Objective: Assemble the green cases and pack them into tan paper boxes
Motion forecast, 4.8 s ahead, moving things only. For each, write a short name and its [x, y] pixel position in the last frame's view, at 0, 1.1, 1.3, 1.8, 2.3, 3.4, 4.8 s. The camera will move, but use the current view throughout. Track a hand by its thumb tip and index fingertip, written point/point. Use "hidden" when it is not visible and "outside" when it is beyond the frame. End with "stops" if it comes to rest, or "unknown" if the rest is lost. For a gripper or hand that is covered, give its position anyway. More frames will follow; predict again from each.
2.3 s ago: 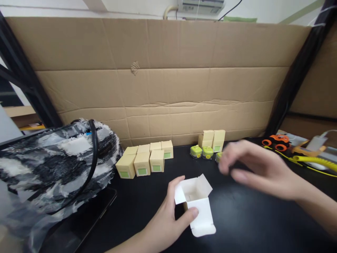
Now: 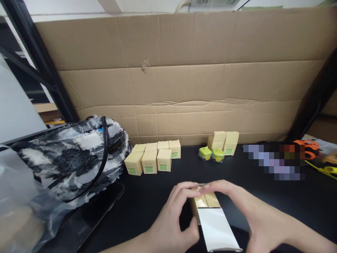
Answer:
tan paper box: [209, 213] [202, 201] [190, 175] [176, 159] stops
tan paper box: [231, 143] [231, 143] [231, 143] [231, 143] hidden [203, 212] [204, 215]
green plastic case: [218, 155] [218, 155] [218, 155] [218, 155] [218, 155] [218, 155] [209, 181]
left hand: [197, 225]/[202, 200] [196, 210]/[187, 182] [188, 205]/[181, 183] [188, 211]/[187, 189] [192, 212]/[191, 193] [191, 201]/[185, 208] [207, 227]/[191, 188]
right hand: outside/[209, 192] [205, 208]/[204, 192] [192, 179]/[191, 170] [191, 147]/[191, 138] unknown

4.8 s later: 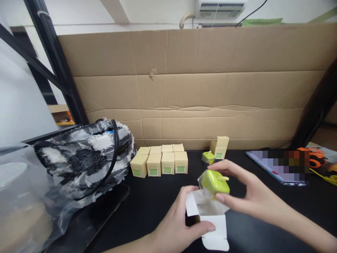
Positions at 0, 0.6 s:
green plastic case: [214, 183] [205, 205]
left hand: [212, 229]/[196, 191] [207, 224]/[185, 195]
right hand: [214, 191]/[209, 170] [211, 198]/[217, 197]

